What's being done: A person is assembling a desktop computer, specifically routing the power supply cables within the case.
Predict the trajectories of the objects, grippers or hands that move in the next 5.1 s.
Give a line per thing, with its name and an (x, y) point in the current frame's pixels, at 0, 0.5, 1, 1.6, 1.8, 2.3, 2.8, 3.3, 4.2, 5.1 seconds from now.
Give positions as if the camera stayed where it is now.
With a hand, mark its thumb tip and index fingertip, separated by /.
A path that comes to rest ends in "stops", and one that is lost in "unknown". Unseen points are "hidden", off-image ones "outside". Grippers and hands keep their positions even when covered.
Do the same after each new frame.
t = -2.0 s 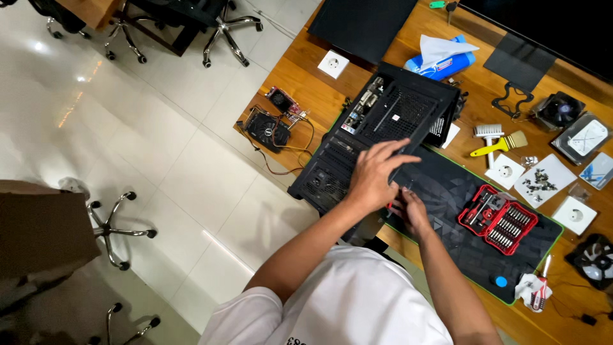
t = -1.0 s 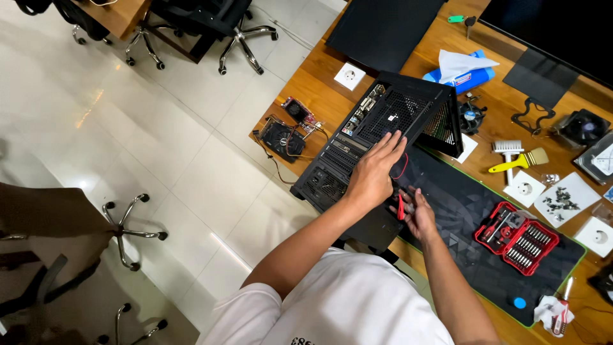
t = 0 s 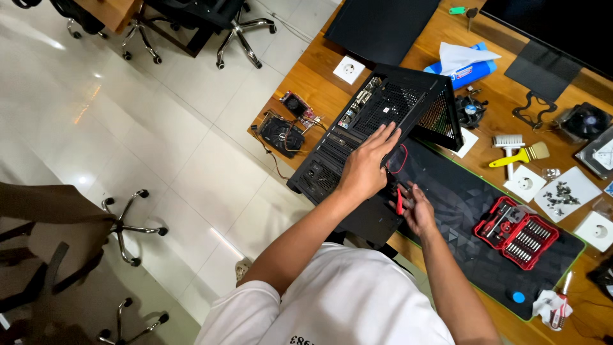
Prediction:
black computer case: (375, 149) (373, 151) (408, 179) (426, 191) (423, 189) (427, 187) (431, 186) (425, 181) (425, 178) (433, 182)
yellow and black power wire bundle: (295, 153) (295, 153) (295, 153) (295, 153) (295, 153) (295, 153) (295, 153) (327, 165) (329, 163) (353, 166)
left hand: (380, 171)/(399, 133) (375, 171)/(397, 133) (397, 190)/(416, 153) (413, 196)/(437, 159) (411, 194)/(435, 158) (448, 207)/(451, 159) (326, 142)/(325, 132) (275, 144)/(271, 150) (268, 144)/(269, 146) (354, 157)/(356, 153)
right hand: (415, 184)/(408, 181) (416, 183)/(410, 181) (458, 207)/(449, 205) (469, 222)/(462, 220) (460, 220)/(476, 224) (450, 170)/(464, 189) (449, 176)/(450, 182) (443, 169)/(459, 190) (438, 167)/(447, 184) (446, 169)/(447, 175)

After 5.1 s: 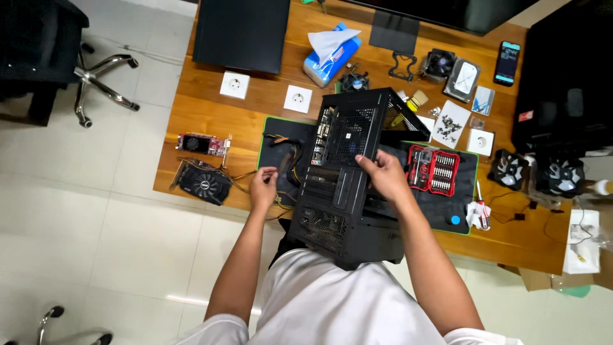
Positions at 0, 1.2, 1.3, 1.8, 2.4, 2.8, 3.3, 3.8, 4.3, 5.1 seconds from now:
black computer case: (352, 174) (346, 170) (345, 172) (347, 173) (350, 175) (350, 176) (350, 173) (366, 178) (398, 182) (388, 181)
yellow and black power wire bundle: (278, 187) (262, 184) (263, 184) (257, 185) (275, 176) (276, 174) (278, 174) (272, 187) (273, 189) (269, 191)
black sleeved 24-pin power cable: (292, 149) (292, 149) (292, 149) (292, 149) (292, 149) (292, 149) (291, 151) (283, 167) (285, 169) (271, 170)
left hand: (275, 174)/(275, 169) (188, 163)/(191, 165) (185, 162)/(189, 166) (213, 160)/(212, 160) (269, 181)/(270, 170) (280, 186)/(269, 167) (296, 192)/(292, 176) (284, 204)/(279, 194) (287, 202)/(288, 193) (284, 191)/(277, 175)
right hand: (358, 158)/(360, 163) (356, 157)/(380, 171) (354, 157)/(376, 171) (356, 157)/(377, 171) (366, 158)/(366, 163) (367, 162)/(371, 166) (359, 155)/(363, 162) (387, 161)/(386, 163) (428, 169)/(427, 172) (410, 165)/(414, 165)

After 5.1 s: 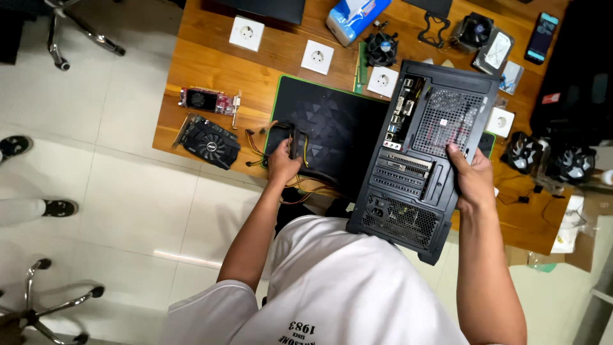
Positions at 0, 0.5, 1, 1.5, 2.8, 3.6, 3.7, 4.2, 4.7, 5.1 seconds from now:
black computer case: (421, 158) (416, 162) (409, 160) (410, 159) (422, 159) (420, 159) stops
yellow and black power wire bundle: (285, 158) (283, 156) (282, 150) (281, 145) (279, 141) (283, 137) (281, 134) (275, 135) (277, 141) (277, 141)
black sleeved 24-pin power cable: (289, 136) (276, 135) (271, 130) (272, 133) (271, 122) (284, 117) (284, 116) (287, 139) (319, 151) (309, 127)
left hand: (301, 159)/(294, 141) (290, 158)/(289, 148) (279, 163)/(284, 150) (281, 161)/(288, 150) (289, 133)/(280, 134) (300, 131)/(293, 115) (298, 127)/(286, 110) (282, 116)/(305, 136) (330, 160)/(319, 153) (322, 133)/(322, 123)
right hand: (450, 144)/(453, 144) (441, 147)/(445, 144) (437, 152)/(442, 145) (441, 153)/(442, 145) (455, 155)/(453, 156) (455, 155)/(455, 161) (455, 154)/(456, 162) (456, 154)/(457, 164) (455, 153)/(454, 156) (456, 155)/(457, 165)

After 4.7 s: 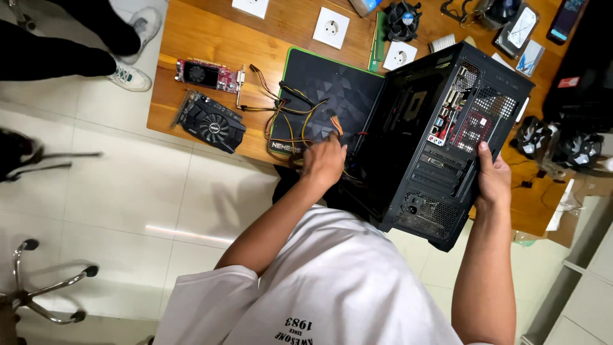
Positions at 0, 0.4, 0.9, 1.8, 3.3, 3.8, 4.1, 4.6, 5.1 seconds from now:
black computer case: (439, 144) (437, 142) (435, 140) (435, 140) (459, 159) (427, 156) (391, 151) (406, 156) (411, 156)
black sleeved 24-pin power cable: (337, 137) (332, 114) (345, 124) (361, 123) (373, 128) (345, 118) (321, 116) (343, 119) (353, 122)
left hand: (346, 146)/(334, 137) (344, 119)/(342, 107) (351, 131)/(339, 143) (345, 138)/(361, 119) (380, 130)/(373, 132) (352, 119)/(341, 121) (327, 121)/(316, 124) (350, 126)/(338, 127) (360, 128)/(345, 129)
right hand: (483, 143)/(479, 146) (483, 145)/(481, 155) (482, 145)/(479, 149) (483, 148)/(479, 149) (510, 165)/(501, 168) (477, 152)/(471, 149) (441, 141)/(433, 139) (439, 155)/(432, 155) (435, 156)/(429, 157)

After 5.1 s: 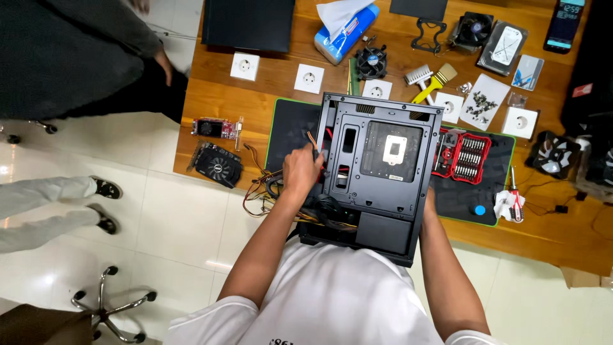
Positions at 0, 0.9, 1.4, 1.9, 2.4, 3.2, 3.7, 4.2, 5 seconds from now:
black sleeved 24-pin power cable: (315, 150) (320, 151) (320, 153) (320, 154) (319, 156) (322, 169) (322, 170) (300, 170) (297, 170)
red SATA cable: (328, 136) (328, 136) (313, 141) (311, 162) (310, 141) (310, 138) (303, 141) (325, 136) (339, 145)
left hand: (321, 155)/(311, 157) (326, 157)/(317, 157) (327, 156)/(318, 159) (326, 158)/(318, 161) (326, 159)/(317, 165) (329, 177)/(324, 168) (331, 177)/(327, 168) (318, 174)/(313, 167) (315, 169)/(312, 164)
right hand: (421, 178)/(418, 180) (434, 172)/(434, 166) (343, 141)/(346, 133) (341, 138)/(344, 134) (337, 139)/(343, 136) (339, 135)/(340, 135) (341, 130)/(344, 132) (364, 107)/(357, 116) (359, 157)/(359, 138)

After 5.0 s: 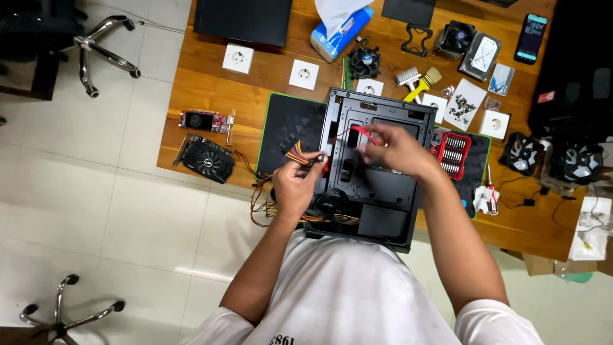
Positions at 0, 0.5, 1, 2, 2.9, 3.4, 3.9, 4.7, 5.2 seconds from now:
black sleeved 24-pin power cable: (305, 161) (333, 185) (304, 163) (309, 168) (309, 165) (295, 171) (326, 168) (351, 156) (350, 159)
red SATA cable: (360, 132) (347, 155) (372, 158) (362, 162) (352, 154) (357, 153) stops
left hand: (323, 159)/(320, 155) (372, 180)/(379, 171) (320, 155)/(324, 135) (320, 163)/(321, 155) (321, 162)/(322, 155) (305, 164)/(320, 150) (328, 137)/(324, 107) (323, 153)/(324, 132) (328, 151)/(332, 142)
right hand: (364, 149)/(362, 132) (347, 191)/(348, 185) (426, 151)/(421, 152) (403, 156)/(406, 160) (376, 136)/(375, 128) (388, 137)/(394, 125) (327, 210)/(332, 183) (367, 157)/(360, 158) (366, 158)/(361, 164)

